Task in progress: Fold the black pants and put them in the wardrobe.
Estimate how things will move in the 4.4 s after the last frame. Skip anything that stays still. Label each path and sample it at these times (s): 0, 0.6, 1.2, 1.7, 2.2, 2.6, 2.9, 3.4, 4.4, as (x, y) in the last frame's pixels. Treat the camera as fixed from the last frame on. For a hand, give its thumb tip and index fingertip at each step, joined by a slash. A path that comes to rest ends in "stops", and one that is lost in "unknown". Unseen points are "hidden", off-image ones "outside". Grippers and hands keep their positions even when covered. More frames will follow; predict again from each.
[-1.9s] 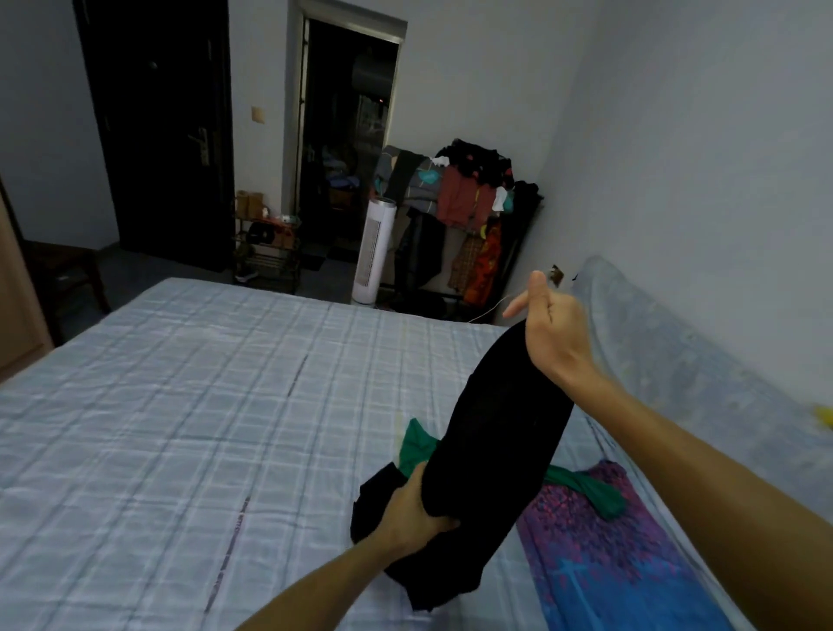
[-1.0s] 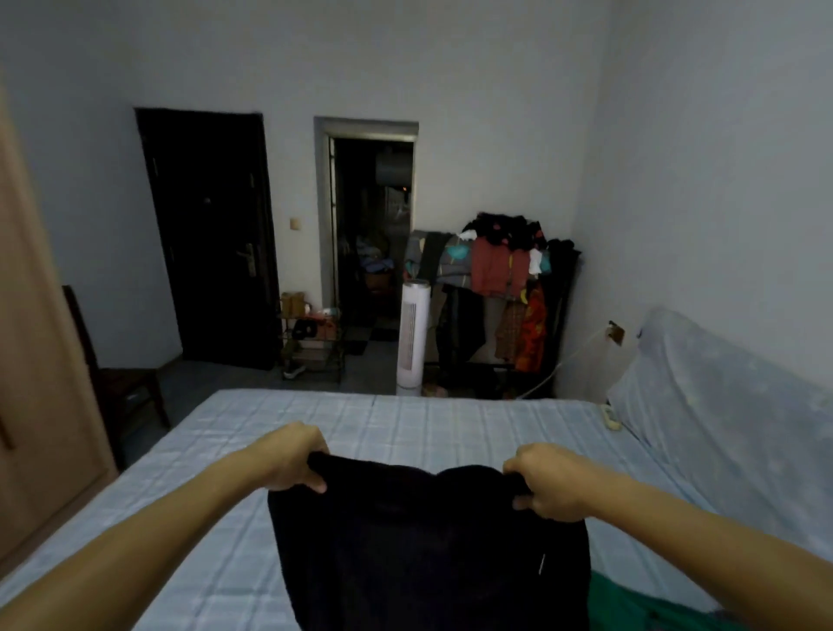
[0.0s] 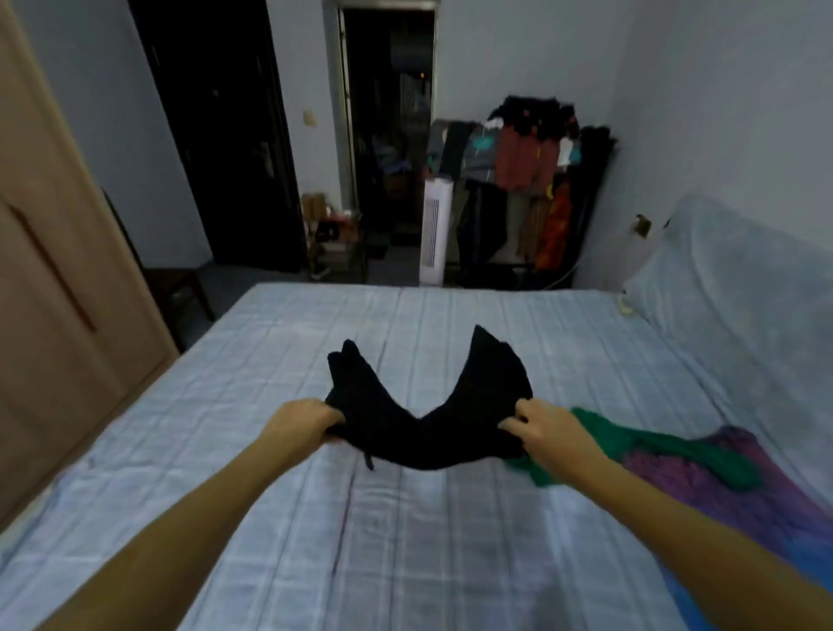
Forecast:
black pants: (429, 436) outside outside outside outside outside outside (362, 624) (345, 600)
left hand: (339, 434)/(342, 424) outside outside outside outside outside outside (362, 573)/(357, 548) (318, 571)/(311, 556)
right hand: (533, 450)/(513, 433) outside outside outside outside outside outside/(383, 629) (417, 528)/(446, 518) (353, 554)/(355, 534)

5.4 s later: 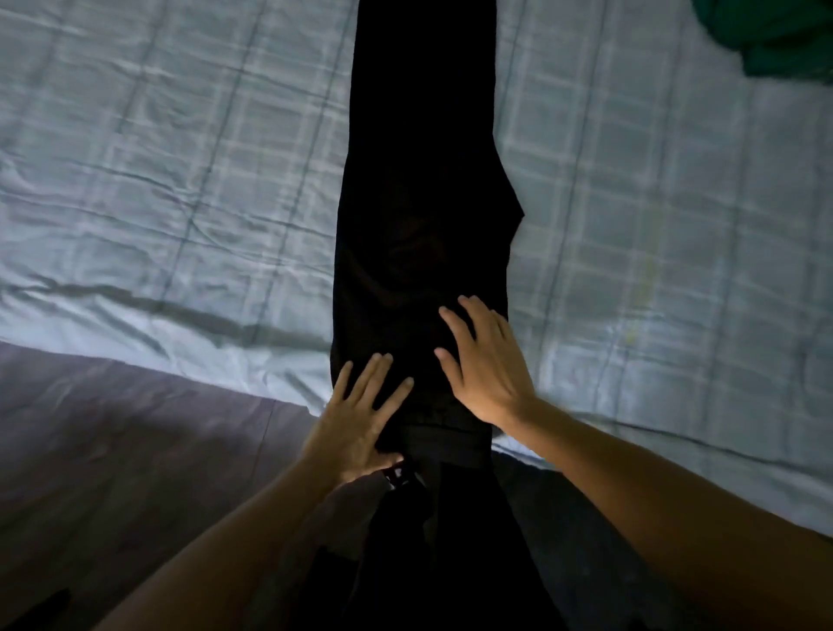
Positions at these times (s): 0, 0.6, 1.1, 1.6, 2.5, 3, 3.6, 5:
black pants: (423, 202) (423, 197) (432, 126) (426, 144) (446, 174) (437, 180) (447, 243) (437, 158)
left hand: (404, 465)/(406, 378) (379, 423)/(399, 377) (344, 155)/(328, 133) (389, 302)/(388, 243) (392, 285)/(396, 240) (400, 296)/(412, 235) (407, 208)/(412, 170) (430, 215)/(415, 135)
right hand: (440, 346)/(450, 309) (447, 456)/(441, 376) (535, 133)/(548, 107) (455, 298)/(437, 246) (490, 285)/(483, 243) (465, 279)/(453, 227) (488, 197)/(485, 172) (446, 144)/(443, 132)

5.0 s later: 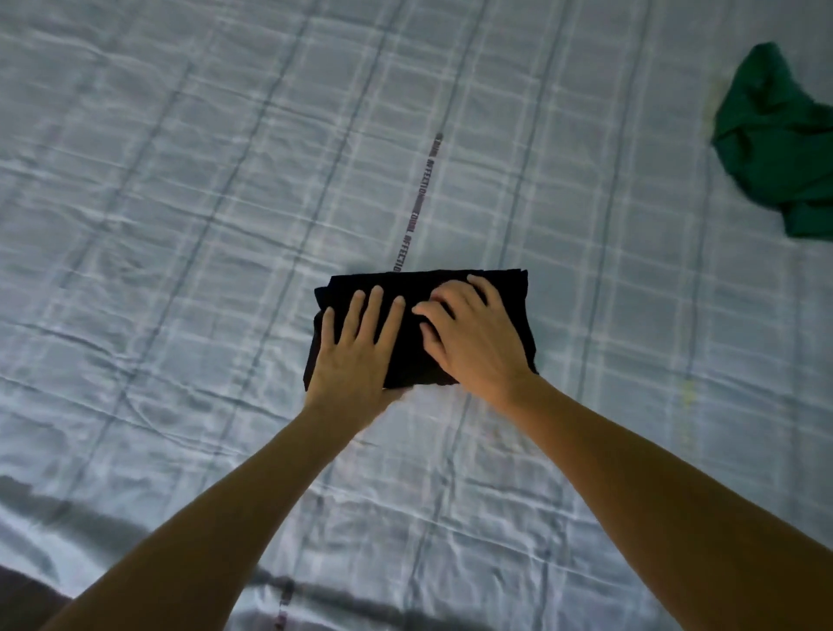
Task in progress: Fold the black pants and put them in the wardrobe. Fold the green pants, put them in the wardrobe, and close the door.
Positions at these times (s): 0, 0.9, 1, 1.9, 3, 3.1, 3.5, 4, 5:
black pants: (416, 328) (273, 352) (24, 352) hidden hidden hidden hidden hidden hidden
left hand: (408, 386)/(392, 300) (228, 487)/(216, 356) outside unknown
right hand: (426, 318)/(425, 300) (369, 429)/(308, 341) (218, 449)/(90, 322) unknown

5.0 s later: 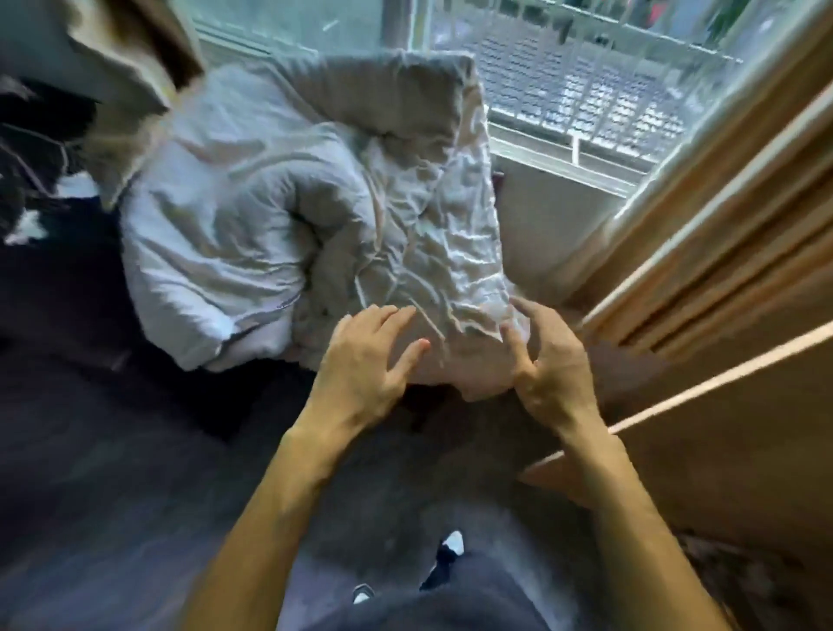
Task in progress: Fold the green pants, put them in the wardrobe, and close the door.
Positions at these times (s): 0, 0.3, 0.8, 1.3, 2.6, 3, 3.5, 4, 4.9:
left hand: (422, 342)/(410, 313) (210, 331)/(199, 310) outside outside unknown
right hand: (505, 324)/(508, 301) (283, 293)/(280, 271) outside outside unknown

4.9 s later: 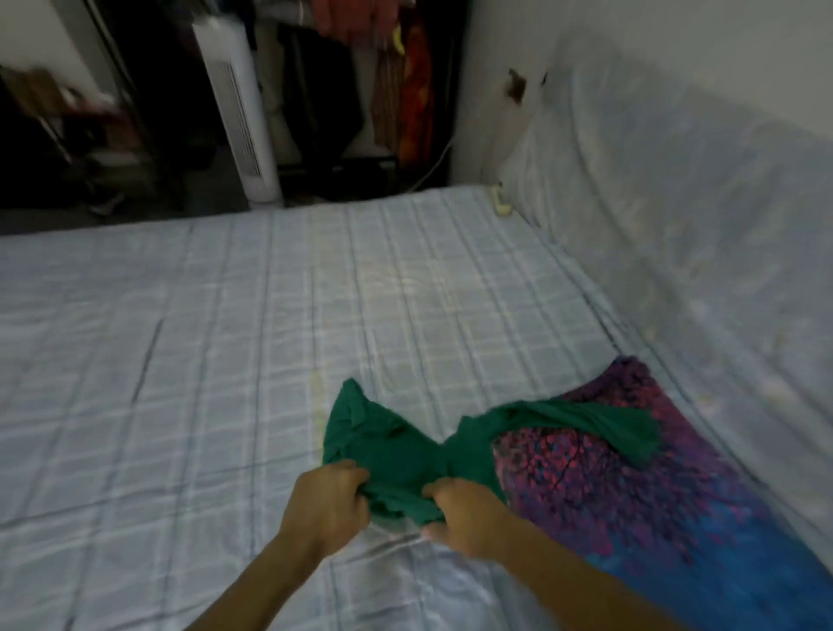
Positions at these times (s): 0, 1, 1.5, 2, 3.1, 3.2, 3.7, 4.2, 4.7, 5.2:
green pants: (442, 462) outside outside outside outside outside outside outside outside outside

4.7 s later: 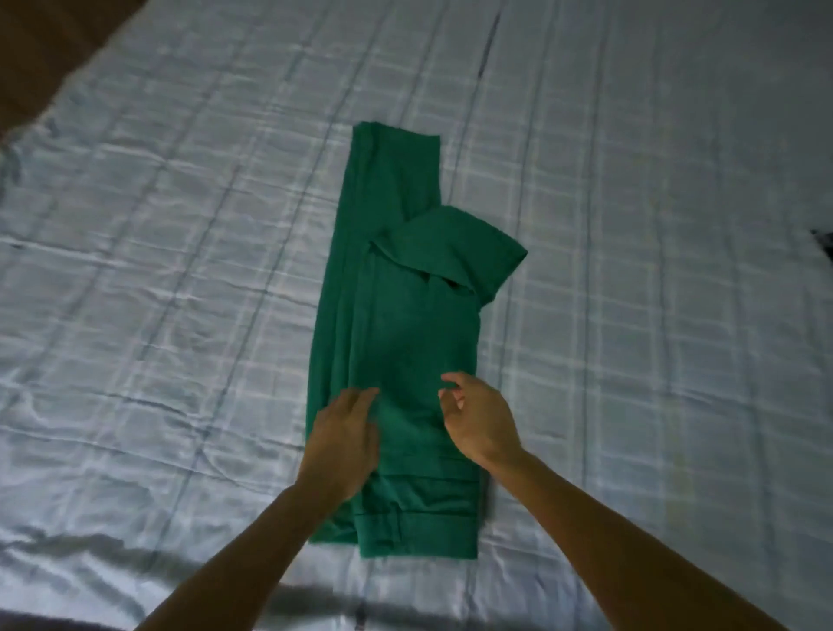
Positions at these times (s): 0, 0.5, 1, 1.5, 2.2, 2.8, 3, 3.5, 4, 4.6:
green pants: (404, 345) (420, 343) (410, 272) (398, 255) (404, 234) (407, 251) (404, 253) (402, 287) (396, 313) (385, 326)
left hand: (371, 419)/(373, 393) (427, 291)/(436, 253) (404, 179)/(412, 180) (388, 167)/(384, 158) (376, 106)/(370, 116) (369, 120)/(352, 107) (369, 138)/(345, 118) (373, 306)/(352, 290) (327, 362)/(319, 364) (359, 538)/(352, 479)
right hand: (442, 389)/(442, 373) (478, 315)/(478, 279) (441, 178)/(448, 153) (419, 124)/(422, 144) (385, 172)/(402, 143) (443, 133)/(444, 139) (441, 144)/(451, 132) (419, 297)/(418, 279) (379, 418)/(389, 385) (377, 500)/(397, 451)

